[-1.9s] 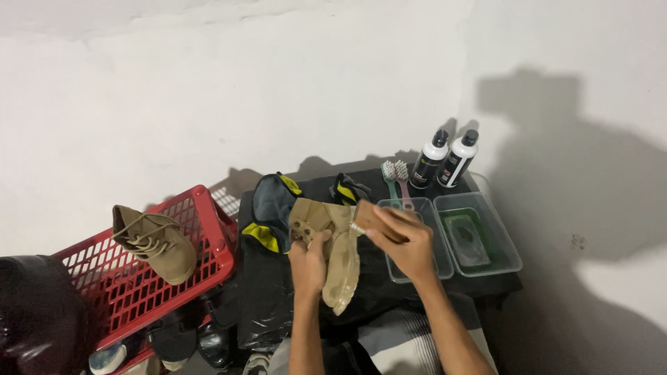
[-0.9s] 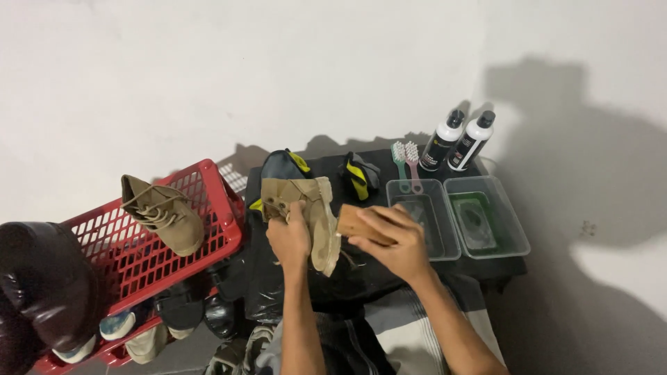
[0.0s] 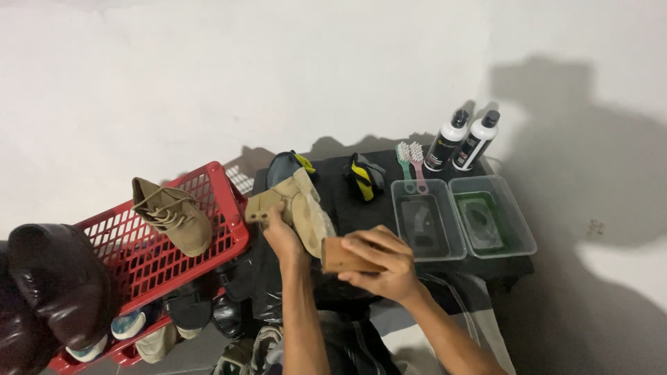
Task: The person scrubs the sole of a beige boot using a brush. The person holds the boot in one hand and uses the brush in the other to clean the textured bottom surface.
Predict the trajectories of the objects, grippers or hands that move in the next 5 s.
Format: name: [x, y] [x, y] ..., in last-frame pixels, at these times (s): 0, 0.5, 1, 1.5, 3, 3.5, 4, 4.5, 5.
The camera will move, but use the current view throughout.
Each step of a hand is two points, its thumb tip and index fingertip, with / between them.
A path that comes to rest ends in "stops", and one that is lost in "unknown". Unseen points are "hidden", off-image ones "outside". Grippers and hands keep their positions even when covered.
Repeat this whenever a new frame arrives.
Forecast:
beige boot: [299, 211] [328, 212] [359, 234] [354, 240] [362, 232] [356, 232] [359, 203] [366, 192] [364, 196]
wooden scrub brush: [349, 255] [361, 243] [400, 204] [391, 201] [393, 208] [393, 212] [382, 166] [382, 152] [382, 154]
left hand: [283, 201]/[287, 210] [309, 202]/[316, 197] [342, 208]/[351, 207] [339, 218]/[346, 216] [343, 214]/[350, 215] [342, 217]/[349, 211] [338, 176]/[360, 173] [348, 171]/[365, 164] [348, 173]/[366, 165]
right hand: [339, 270]/[342, 247] [352, 255]/[360, 225] [396, 210]/[411, 186] [385, 208]/[398, 183] [386, 218]/[397, 193] [385, 223]/[395, 195] [375, 174]/[381, 150] [379, 164]/[382, 140] [380, 164]/[384, 143]

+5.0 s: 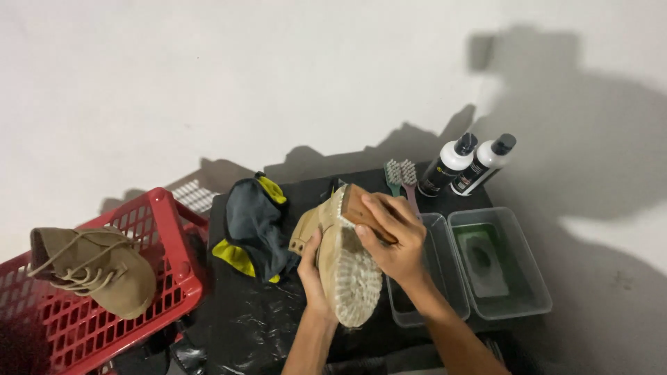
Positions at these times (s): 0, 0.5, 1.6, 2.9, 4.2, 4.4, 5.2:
beige boot: [342, 258] [325, 244] [341, 234] [327, 237] [338, 231] [339, 233] [347, 238]
wooden scrub brush: [364, 211] [345, 211] [368, 193] [348, 217] [375, 209] [378, 209] [385, 191]
left hand: [320, 230]/[344, 213] [300, 212]/[324, 204] [322, 209]/[343, 200] [313, 216]/[331, 206] [329, 206]/[343, 201] [329, 205]/[345, 197] [332, 215]/[351, 206]
right hand: [361, 225]/[367, 197] [339, 222]/[341, 196] [369, 203]/[376, 177] [346, 230]/[353, 208] [374, 222]/[383, 201] [375, 225]/[384, 201] [382, 202]/[392, 181]

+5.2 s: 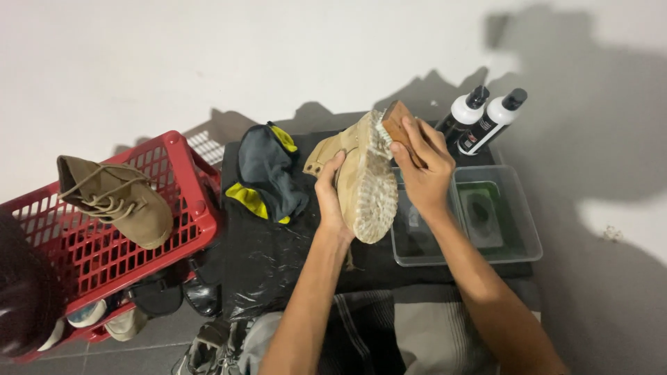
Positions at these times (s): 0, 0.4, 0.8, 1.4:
beige boot: [361, 175] [342, 188] [343, 184] [348, 178]
wooden scrub brush: [401, 129] [386, 152] [376, 147] [381, 140]
left hand: [349, 149]/[365, 147] [327, 158]/[345, 155] [327, 157]/[346, 153] [330, 159]/[350, 146]
right hand: [397, 140]/[409, 118] [377, 166]/[389, 144] [369, 160]/[377, 141] [377, 155]/[389, 130]

